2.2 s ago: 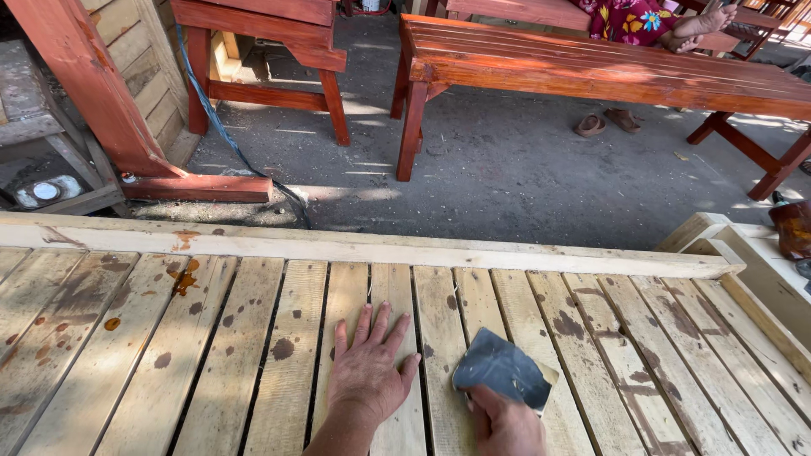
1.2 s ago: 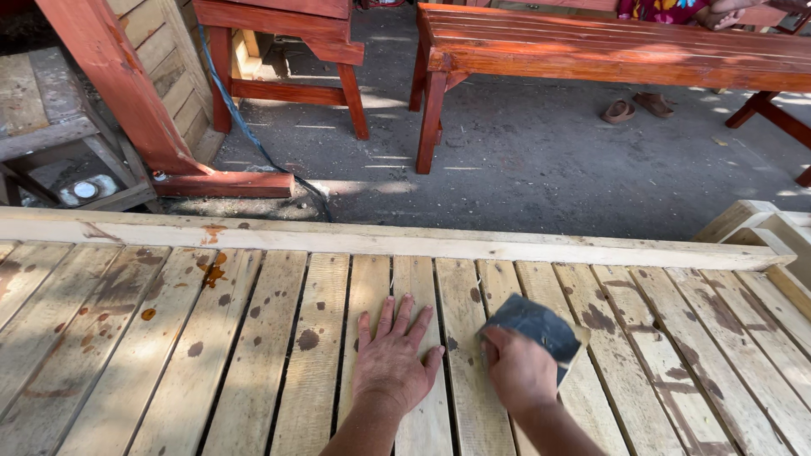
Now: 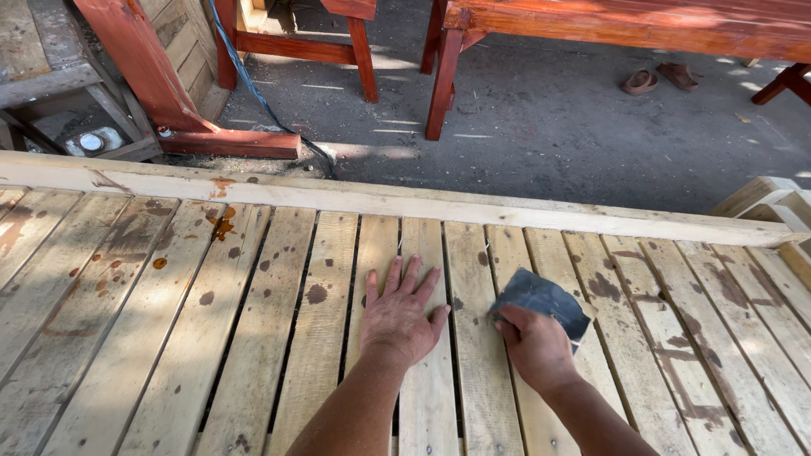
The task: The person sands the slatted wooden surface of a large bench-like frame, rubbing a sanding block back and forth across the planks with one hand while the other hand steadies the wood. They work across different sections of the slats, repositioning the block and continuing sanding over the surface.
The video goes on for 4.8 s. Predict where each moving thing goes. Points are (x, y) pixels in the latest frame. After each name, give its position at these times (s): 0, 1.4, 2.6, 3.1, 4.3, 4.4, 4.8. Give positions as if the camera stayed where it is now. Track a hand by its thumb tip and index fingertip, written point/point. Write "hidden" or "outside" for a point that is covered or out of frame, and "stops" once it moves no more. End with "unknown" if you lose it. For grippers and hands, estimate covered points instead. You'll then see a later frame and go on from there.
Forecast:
dark gray sandpaper sheet: (542, 305) (541, 283) (571, 366) (574, 376) (562, 346) (558, 327) (566, 364)
right hand: (499, 322)/(495, 315) (500, 304)/(499, 297) (515, 363)/(518, 360) (516, 378)/(519, 373) (509, 353)/(513, 344) (505, 334)/(507, 327) (512, 347)/(513, 341)

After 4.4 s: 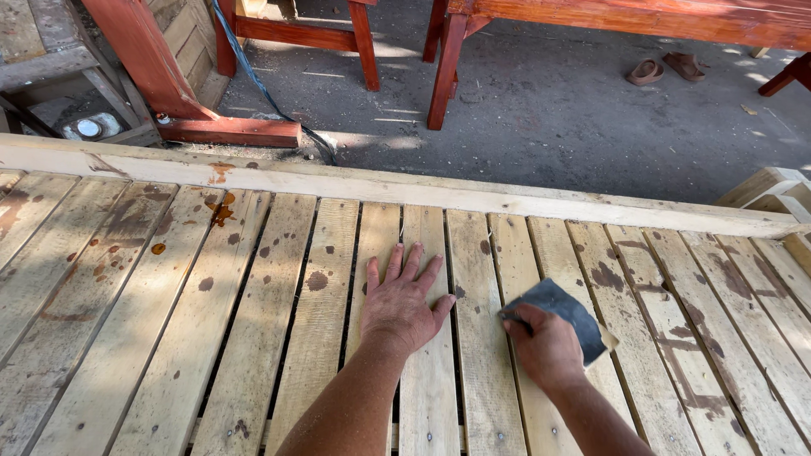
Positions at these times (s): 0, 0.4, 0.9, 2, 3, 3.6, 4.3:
dark gray sandpaper sheet: (559, 318) (566, 354) (554, 319) (527, 307) (506, 295) (503, 266) (506, 294)
left hand: (451, 296)/(435, 256) (450, 296)/(434, 256) (450, 297)/(433, 257) (451, 298)/(434, 258) (441, 292)/(435, 257) (444, 294)/(438, 258) (439, 280)/(436, 252)
right hand: (505, 324)/(508, 317) (513, 337)/(513, 331) (505, 308)/(507, 307) (489, 332)/(493, 325) (467, 316)/(468, 307) (467, 284)/(469, 276) (472, 322)/(473, 313)

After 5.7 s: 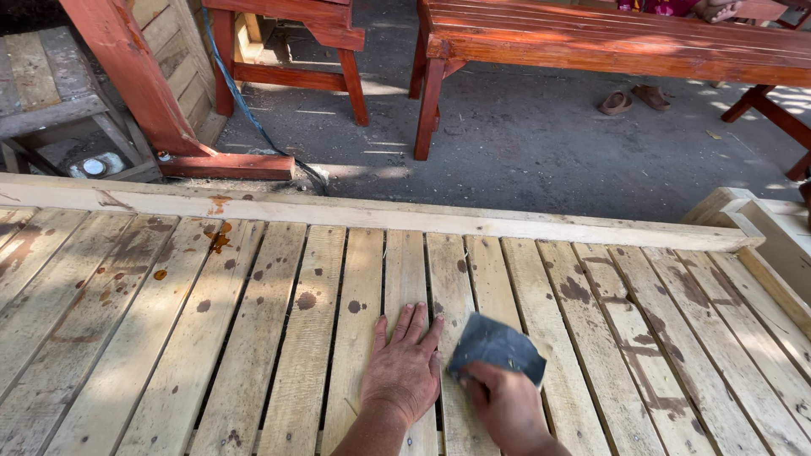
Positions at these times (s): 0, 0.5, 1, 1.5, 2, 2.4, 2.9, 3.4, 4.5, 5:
dark gray sandpaper sheet: (497, 351) (491, 364) (485, 388) (489, 400) (492, 435) (523, 344) (547, 407) (558, 407) (555, 354) (527, 347)
left hand: (437, 351)/(435, 316) (430, 349)/(432, 316) (418, 360)/(429, 317) (415, 356)/(428, 314) (412, 357)/(425, 316) (433, 342)/(429, 310) (435, 335)/(430, 304) stops
right hand: (466, 381)/(464, 372) (455, 394)/(453, 378) (449, 426)/(446, 411) (449, 434)/(446, 416) (461, 417)/(458, 403) (484, 361)/(484, 355) (499, 413)/(499, 397) (510, 409)/(511, 401) (518, 375)/(516, 368) (484, 357)/(486, 354)

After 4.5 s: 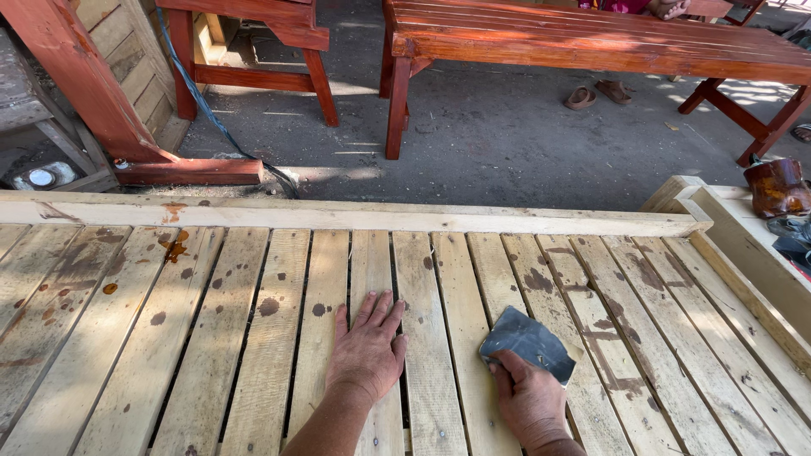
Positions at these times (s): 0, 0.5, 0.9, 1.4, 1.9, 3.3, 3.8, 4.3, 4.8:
dark gray sandpaper sheet: (527, 345) (500, 340) (507, 358) (510, 374) (509, 389) (524, 430) (518, 371) (505, 347) (517, 346)
left hand: (403, 335)/(397, 302) (404, 336)/(399, 302) (408, 337)/(403, 303) (408, 335)/(402, 302) (404, 336)/(398, 302) (406, 333)/(400, 298) (398, 346)/(394, 312) (388, 350)/(386, 316) (429, 328)/(416, 283)
right hand: (492, 368)/(491, 361) (458, 352)/(461, 349) (462, 359)/(463, 358) (463, 378)/(466, 371) (463, 399)/(463, 381) (465, 444)/(466, 423) (477, 397)/(469, 376) (479, 375)/(468, 356) (489, 383)/(479, 367)

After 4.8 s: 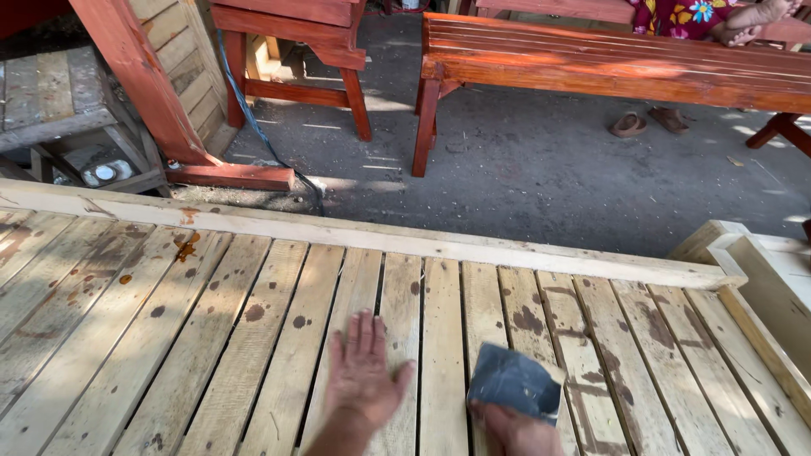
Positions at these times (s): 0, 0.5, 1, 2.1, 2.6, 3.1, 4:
dark gray sandpaper sheet: (516, 383) (506, 424) (512, 412) (514, 361) (541, 344) (551, 336) (558, 378)
left hand: (418, 351)/(411, 304) (441, 360)/(428, 322) (439, 360)/(426, 323) (440, 344)/(435, 314) (443, 337)/(436, 305) (441, 333)/(433, 304) (434, 330)/(428, 301)
right hand: (481, 417)/(473, 399) (481, 415)/(468, 399) (473, 398)/(465, 383) (469, 378)/(469, 349) (498, 339)/(498, 331) (512, 349)/(510, 338) (517, 396)/(517, 376)

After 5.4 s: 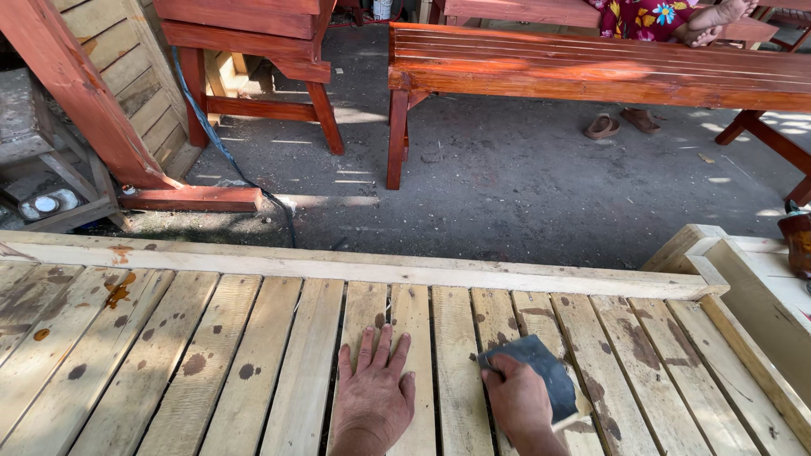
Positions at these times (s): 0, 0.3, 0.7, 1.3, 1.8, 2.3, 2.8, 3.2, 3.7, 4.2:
dark gray sandpaper sheet: (536, 375) (542, 400) (546, 407) (538, 388) (537, 385) (539, 386) (542, 382) (537, 375) (542, 399) (542, 416)
right hand: (486, 376)/(491, 370) (495, 403)/(501, 390) (495, 412)/(499, 401) (488, 380)/(494, 376) (491, 366)/(497, 367) (485, 360)/(494, 366) (484, 358)/(487, 358) (488, 359)/(496, 354) (490, 392)/(496, 390) (490, 415)/(496, 412)

